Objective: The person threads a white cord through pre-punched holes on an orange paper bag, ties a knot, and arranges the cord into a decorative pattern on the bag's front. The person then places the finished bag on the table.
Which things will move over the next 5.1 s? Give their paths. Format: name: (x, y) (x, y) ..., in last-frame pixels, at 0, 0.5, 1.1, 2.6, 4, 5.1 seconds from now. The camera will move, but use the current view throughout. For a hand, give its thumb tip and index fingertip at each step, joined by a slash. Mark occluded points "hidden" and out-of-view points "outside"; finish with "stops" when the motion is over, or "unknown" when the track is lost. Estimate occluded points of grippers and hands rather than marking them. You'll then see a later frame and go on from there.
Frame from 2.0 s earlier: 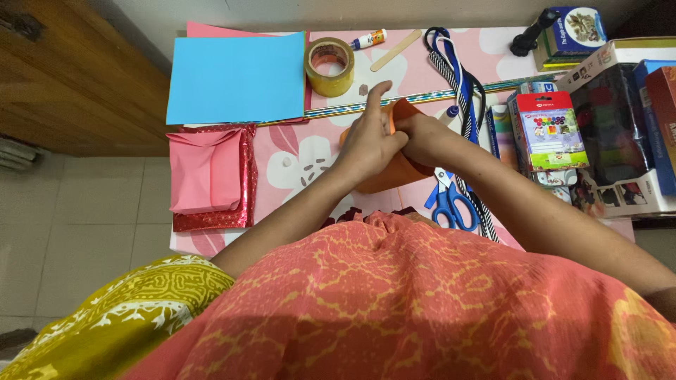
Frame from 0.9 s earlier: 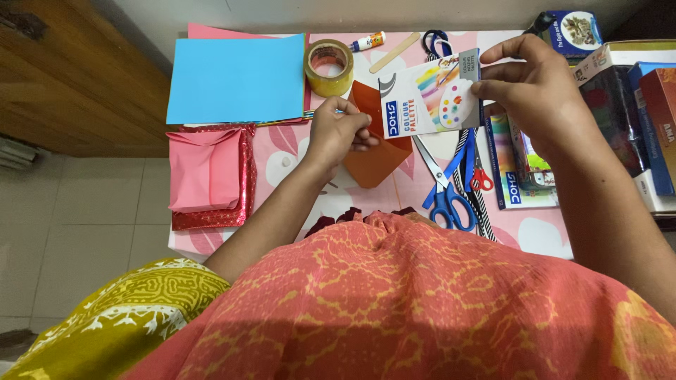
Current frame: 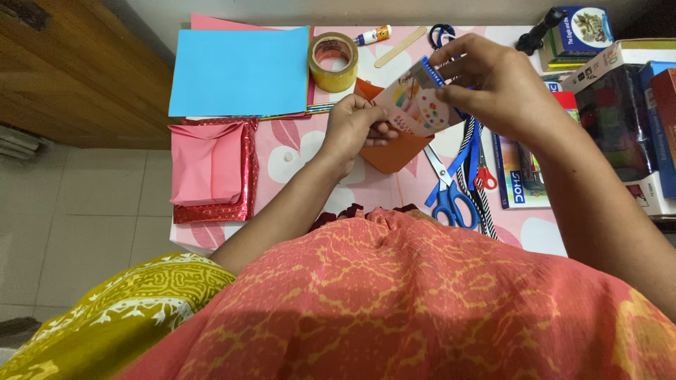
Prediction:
orange paper bag: (389, 146) (393, 147) (394, 137) (411, 131) (381, 172) (383, 170)
DOMS colour palette box: (416, 102) (393, 104) hidden hidden hidden hidden
left hand: (383, 109)/(376, 112) (388, 116)/(380, 116) (380, 120)/(372, 118) (371, 54)/(383, 39) (365, 131)/(364, 119) (363, 141)/(365, 138)
right hand: (442, 95)/(439, 61) (405, 116)/(402, 87) (442, 130)/(414, 117) (466, 66)/(454, 43) (409, 134)/(407, 125) (483, 59)/(482, 58)

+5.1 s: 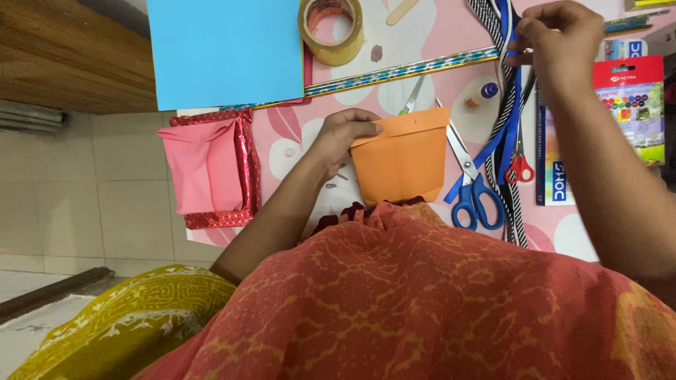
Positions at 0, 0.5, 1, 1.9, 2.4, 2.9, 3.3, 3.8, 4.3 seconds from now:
orange paper bag: (400, 158) (401, 159) (396, 160) (392, 168) (390, 169) (395, 157) (388, 142) (372, 127) (361, 181)
white cord: (510, 47) (510, 57) (548, 48) hidden hidden outside (500, 85) (492, 119) (453, 158)
left hand: (379, 126)/(380, 122) (384, 124)/(386, 121) (377, 125)/(380, 122) (375, 123)/(378, 120) (374, 125)/(377, 121) (375, 114)/(378, 109) (363, 99)/(366, 92) (344, 83)/(341, 72) (417, 139)/(410, 129)
right hand: (524, 20)/(523, 19) (523, 24)/(526, 27) (559, 26)/(574, 34) unknown

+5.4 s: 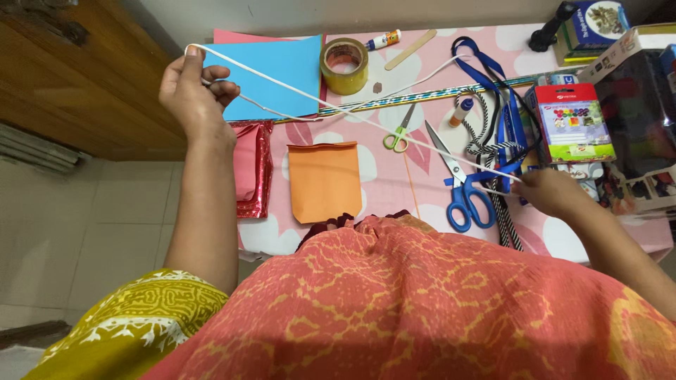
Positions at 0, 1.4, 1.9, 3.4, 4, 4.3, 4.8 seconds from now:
orange paper bag: (324, 182) (324, 182) (312, 183) (345, 173) (374, 142) stops
white cord: (338, 109) (390, 172) (389, 149) (362, 143) (419, 202) (418, 209) (397, 95)
left hand: (193, 45)/(204, 55) (391, 161)/(390, 166) (309, 138)/(291, 136) (351, 140)/(353, 136) (370, 92)/(378, 85) (380, 92)/(389, 84) (382, 95)/(384, 86)
right hand: (511, 188)/(518, 190) (399, 141)/(389, 146) (402, 95)/(393, 96) (367, 143)/(369, 153) (420, 81)/(409, 81) (412, 88)/(402, 87) (411, 93)/(403, 89)

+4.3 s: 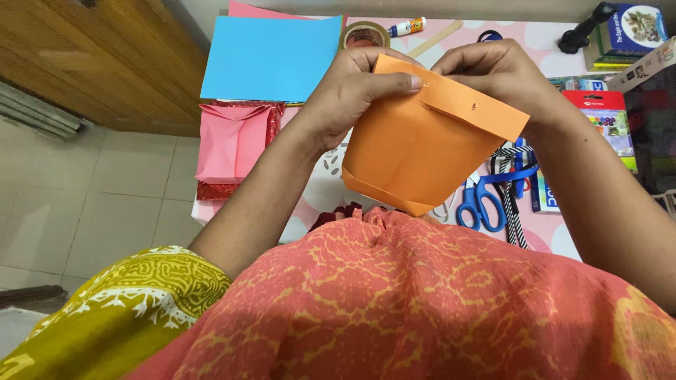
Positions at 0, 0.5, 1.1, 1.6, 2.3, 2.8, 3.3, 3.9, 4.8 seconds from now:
orange paper bag: (425, 139) (425, 140) (408, 147) (393, 143) (366, 126) (367, 95) (373, 93) (406, 106) (421, 96)
white cord: (440, 209) (428, 88) (414, 94) (412, 100) (397, 154) (405, 138) (410, 142) (412, 175) (424, 146)
left hand: (414, 83)/(423, 75) (417, 87)/(418, 77) (407, 91)/(406, 83) (392, 96)/(388, 89) (340, 94)/(335, 92) (330, 68)/(328, 66) (337, 64)/(334, 62) (387, 68)/(385, 62) (426, 101)/(423, 92)
right hand: (445, 82)/(435, 80) (443, 87)/(435, 82) (426, 101)/(425, 91) (411, 122)/(414, 110) (462, 220)/(464, 219) (493, 214)/(495, 217) (546, 254)/(550, 255) (468, 85)/(466, 86) (463, 81)/(457, 65)

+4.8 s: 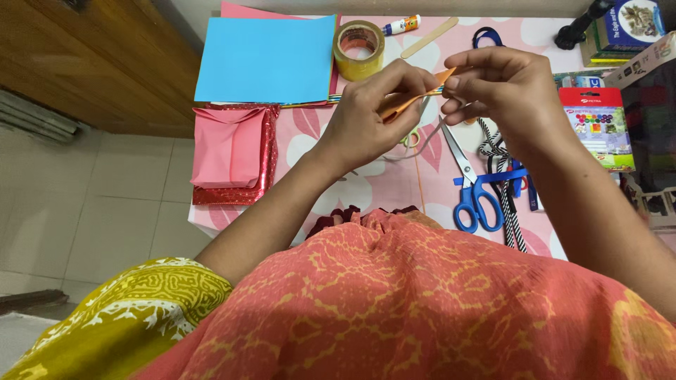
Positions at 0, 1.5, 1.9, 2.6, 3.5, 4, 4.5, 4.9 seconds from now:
orange paper bag: (416, 96) (433, 119) (433, 138) (433, 140) (375, 136) (395, 128) (419, 122) (416, 114)
white cord: (420, 146) (434, 160) (425, 181) (435, 201) (375, 170) (392, 138) (418, 131) (418, 124)
left hand: (421, 100)/(418, 92) (422, 123)/(427, 108) (421, 115)/(424, 101) (411, 93)/(411, 88) (345, 74)/(343, 68) (364, 64)/(362, 55) (386, 52)/(385, 44) (381, 49)/(381, 41)
right hand: (459, 80)/(452, 63) (471, 88)/(469, 85) (460, 106)/(459, 121) (473, 74)/(460, 93) (631, 23)/(607, 30) (508, 67)/(493, 54) (454, 65)/(438, 71) (452, 52)/(437, 58)

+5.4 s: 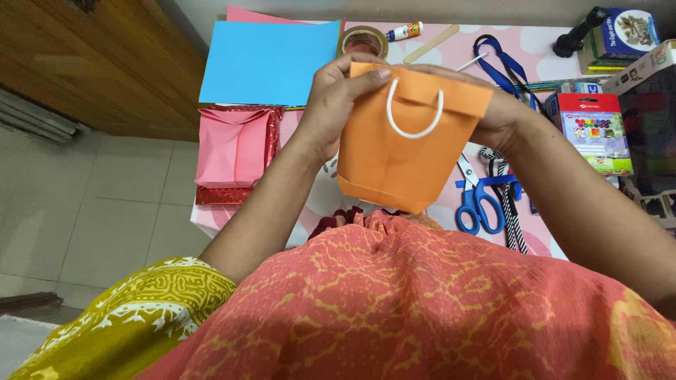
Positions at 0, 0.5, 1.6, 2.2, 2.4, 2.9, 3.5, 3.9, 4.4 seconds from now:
orange paper bag: (408, 137) (398, 155) (371, 208) (368, 197) (368, 197) (366, 203) (364, 202) (360, 195) (363, 195)
white cord: (412, 135) (408, 168) (374, 178) (376, 161) (371, 159) (370, 160) (363, 159) (354, 154) (358, 151)
left hand: (386, 73)/(386, 69) (387, 112)/(390, 96) (367, 192)/(366, 169) (361, 169)/(361, 156) (361, 164)/(361, 146) (365, 170)/(371, 152) (348, 159)/(344, 153) (338, 144)/(337, 142) (343, 131)/(344, 125)
right hand: (425, 81)/(398, 73) (410, 120)/(398, 117) (386, 183)/(381, 166) (399, 169)/(398, 166) (395, 164)/(381, 161) (390, 145)/(379, 157) (380, 161)/(372, 160) (400, 206)/(379, 163) (401, 200)/(389, 174)

